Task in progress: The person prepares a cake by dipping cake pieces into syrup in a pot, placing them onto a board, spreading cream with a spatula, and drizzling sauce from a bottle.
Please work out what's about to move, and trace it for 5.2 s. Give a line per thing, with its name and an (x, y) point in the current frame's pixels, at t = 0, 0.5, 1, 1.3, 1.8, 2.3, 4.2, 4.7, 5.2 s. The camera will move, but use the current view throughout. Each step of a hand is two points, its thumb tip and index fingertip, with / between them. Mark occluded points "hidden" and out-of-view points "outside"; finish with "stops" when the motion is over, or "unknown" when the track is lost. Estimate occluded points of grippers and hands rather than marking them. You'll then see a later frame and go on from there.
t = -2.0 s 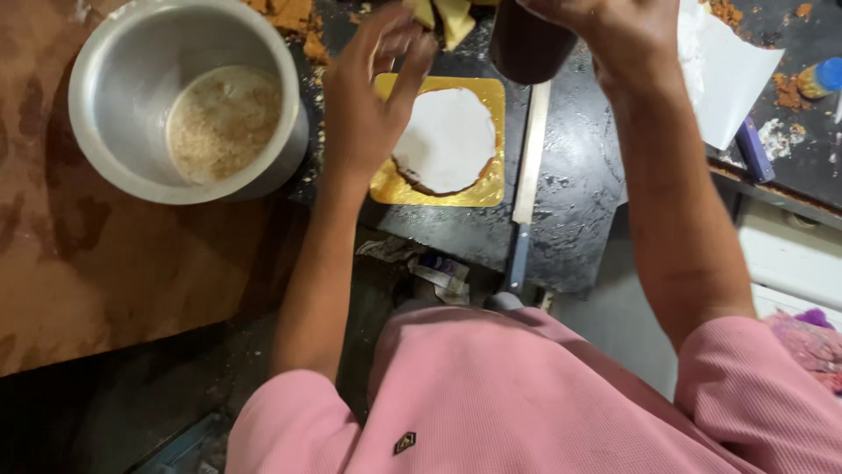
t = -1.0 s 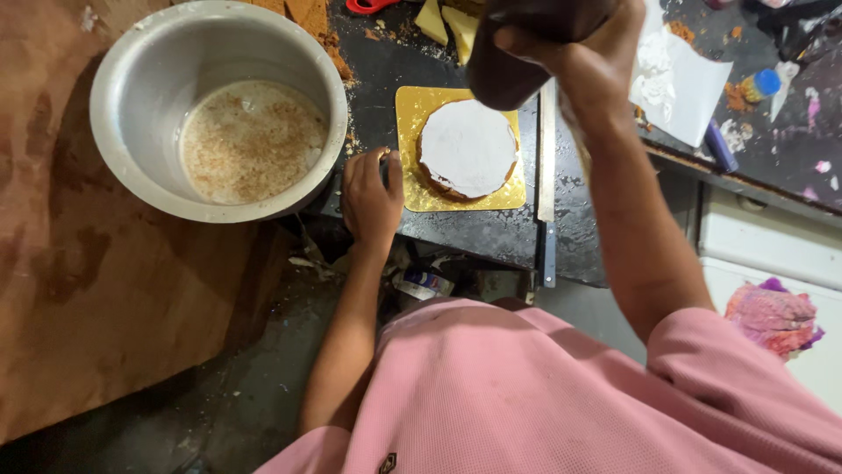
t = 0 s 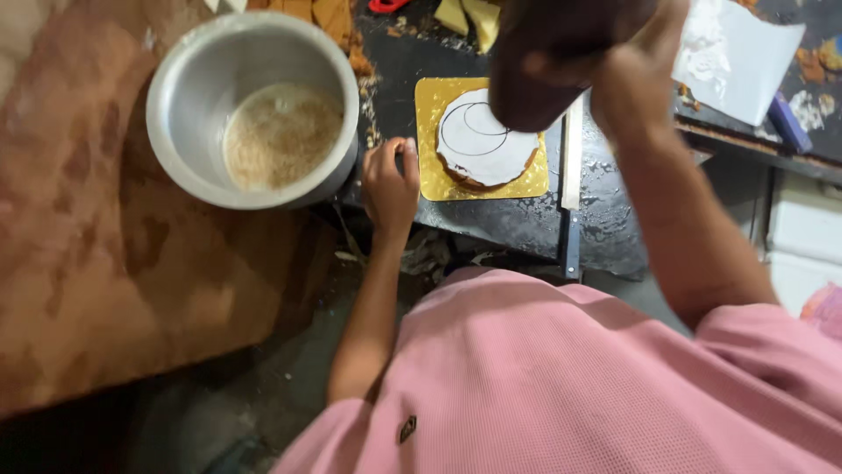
brown sauce squeeze bottle: (559, 53) (543, 25) (521, 28) (510, 29) (560, 57) (532, 81) outside stops
left hand: (408, 137)/(401, 138) (402, 139)/(396, 140) (399, 154)/(394, 149) (399, 154)/(397, 155) (404, 158)/(401, 160) (400, 155)/(395, 155) outside (568, 117)/(541, 120) (428, 106)/(440, 95)
right hand: (554, 15)/outside (560, 31)/(572, 3) unknown

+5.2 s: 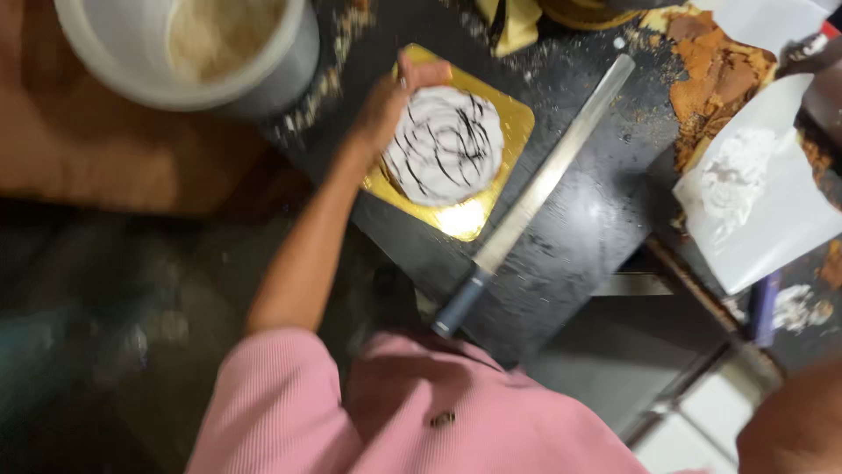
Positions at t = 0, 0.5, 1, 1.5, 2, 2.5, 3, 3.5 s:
left hand: (399, 60)/(441, 67) (421, 59)/(475, 66) (404, 65)/(454, 56) (414, 70)/(447, 62) (395, 61)/(434, 52) (386, 68)/(435, 57) (415, 80)/(449, 61) (411, 72)/(450, 59)
right hand: (796, 92)/(798, 77) (511, 112)/(510, 108) (467, 147)/(458, 133) (533, 129)/(530, 121) (473, 74)/(469, 69) (436, 105)/(435, 95) (527, 116)/(523, 105) (509, 170)/(507, 155)

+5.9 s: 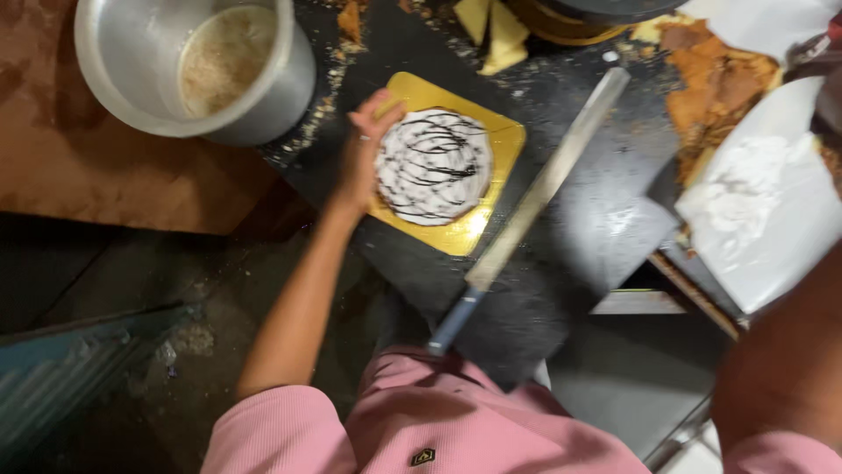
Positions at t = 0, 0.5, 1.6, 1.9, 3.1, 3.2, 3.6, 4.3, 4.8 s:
left hand: (348, 125)/(382, 96) (383, 119)/(400, 89) outside outside outside outside outside outside outside
right hand: (672, 77)/(659, 39) (462, 65)/(456, 59) (400, 61)/(406, 41) outside outside outside outside outside outside

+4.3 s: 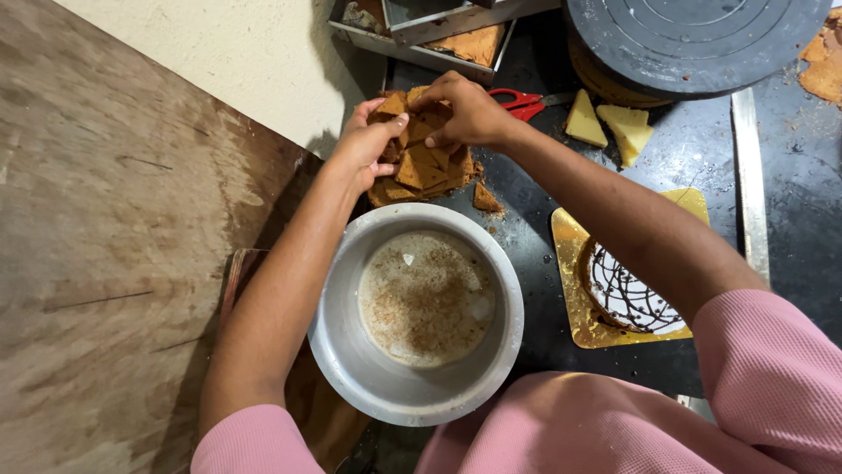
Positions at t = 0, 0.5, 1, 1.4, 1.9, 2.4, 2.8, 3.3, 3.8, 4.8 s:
bunch of triangular brown cake pieces: (418, 141) (418, 137) (435, 120) (639, 187) (641, 252) (646, 260) (643, 258) (639, 253) (642, 261) (630, 245)
flat brown cake pieces: hidden hidden hidden (411, 169) (411, 169) (411, 169) (411, 169) (411, 169) (411, 169) (381, 115)
left hand: (404, 119)/(385, 103) (403, 121)/(383, 101) (427, 111)/(407, 89) (625, 176)/(603, 146) (625, 227)/(591, 215) (605, 243)/(587, 210) (606, 243)/(587, 240) (595, 232)/(580, 249) (581, 248)/(580, 249) (441, 222)/(441, 209)
right hand: (433, 147)/(415, 105) (430, 144)/(413, 105) (459, 138)/(441, 102) (656, 214)/(654, 163) (664, 277)/(662, 226) (675, 234)/(666, 212) (633, 230)/(623, 216) (647, 232)/(640, 220) (641, 248)/(632, 232) (398, 131)/(375, 107)

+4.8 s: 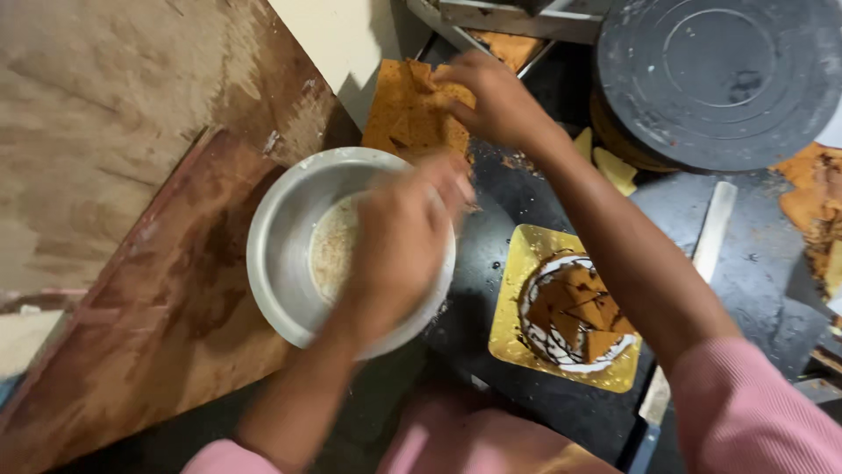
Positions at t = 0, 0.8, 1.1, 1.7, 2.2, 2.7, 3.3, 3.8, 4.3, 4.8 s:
flat brown cake pieces: (432, 87) (525, 288) (556, 353) (556, 334) (561, 331) (597, 342) hidden hidden hidden hidden
small brown cake wedge: (496, 204) (496, 204) (496, 204) (496, 204) (496, 204) (496, 204) (496, 204) (471, 168) hidden hidden

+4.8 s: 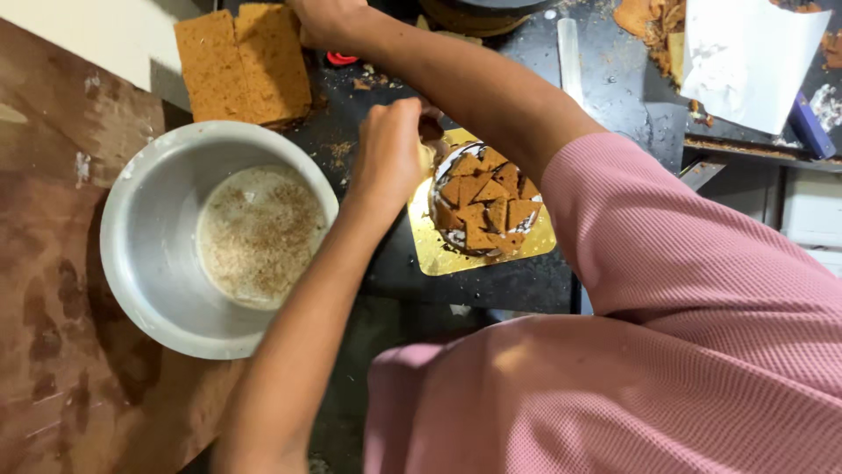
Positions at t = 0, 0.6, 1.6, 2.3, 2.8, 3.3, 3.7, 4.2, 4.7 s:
left hand: (444, 140)/(435, 119) (518, 161)/(516, 149) (550, 191)/(546, 153) (537, 217)/(526, 196) (490, 206)/(474, 185) (525, 199)/(513, 182) (554, 239)/(552, 228) (571, 209)/(565, 199) (527, 236)/(522, 223)
right hand: (300, 29)/(298, 13) (561, 154)/(557, 130) (563, 179)/(572, 146) (590, 167)/(590, 142) (558, 165)/(551, 152) (564, 134)/(566, 114) (608, 151)/(612, 129) (576, 218)/(594, 205) (567, 221)/(579, 204)

